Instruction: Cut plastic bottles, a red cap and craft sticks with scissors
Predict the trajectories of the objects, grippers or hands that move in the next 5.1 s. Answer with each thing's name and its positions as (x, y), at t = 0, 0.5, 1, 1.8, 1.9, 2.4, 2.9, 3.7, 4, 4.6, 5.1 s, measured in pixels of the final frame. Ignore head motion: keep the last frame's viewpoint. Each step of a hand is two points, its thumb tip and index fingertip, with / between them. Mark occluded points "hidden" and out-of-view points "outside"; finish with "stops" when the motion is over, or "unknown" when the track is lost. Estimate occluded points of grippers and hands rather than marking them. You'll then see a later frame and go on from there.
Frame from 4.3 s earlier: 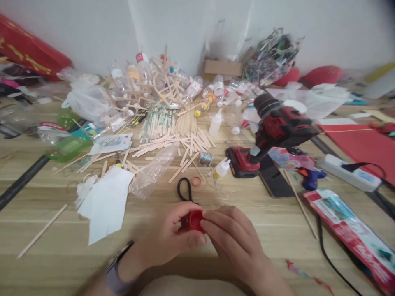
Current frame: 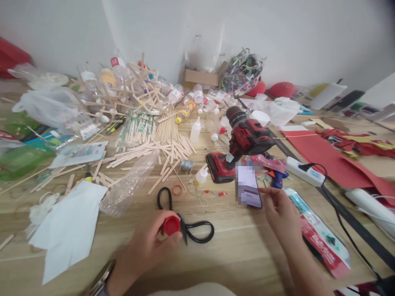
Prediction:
red bottle cap: (172, 225) (176, 239) (181, 256) (167, 218) (167, 218) (167, 217) (165, 217) (165, 216) (162, 212) (160, 210) (159, 210)
right hand: (263, 194)/(260, 191) (262, 181)/(257, 178) (258, 181)/(256, 178) (260, 184)/(256, 177) (261, 184)/(258, 177) (260, 183)/(256, 177) (259, 184)/(255, 177) (259, 184)/(253, 177) (261, 183)/(257, 176) (262, 188)/(258, 187) (278, 170)/(279, 167)

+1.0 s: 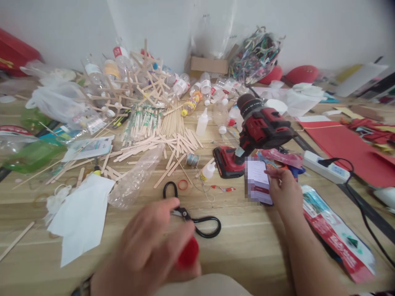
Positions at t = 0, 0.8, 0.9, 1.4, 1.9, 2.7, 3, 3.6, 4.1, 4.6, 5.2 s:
red bottle cap: (188, 252) (173, 213) (173, 213) (173, 212) (172, 212) (171, 211) (168, 207) (166, 204) (165, 204) stops
left hand: (182, 240)/(183, 219) (177, 215)/(176, 203) (177, 215)/(176, 203) (177, 215)/(176, 203) (175, 215)/(176, 203) (174, 213)/(175, 204) (170, 209)/(173, 201) (168, 208)/(171, 198) (169, 208)/(171, 198) (167, 209)/(171, 199) (165, 209)/(170, 196)
right hand: (271, 177)/(269, 174) (273, 180)/(268, 173) (274, 180)/(270, 173) (272, 180)/(268, 173) (272, 180)/(267, 173) (271, 180)/(265, 172) (274, 179)/(269, 172) (275, 184)/(271, 183) (296, 165)/(297, 163) (278, 161)/(279, 159) (284, 231)/(294, 249)

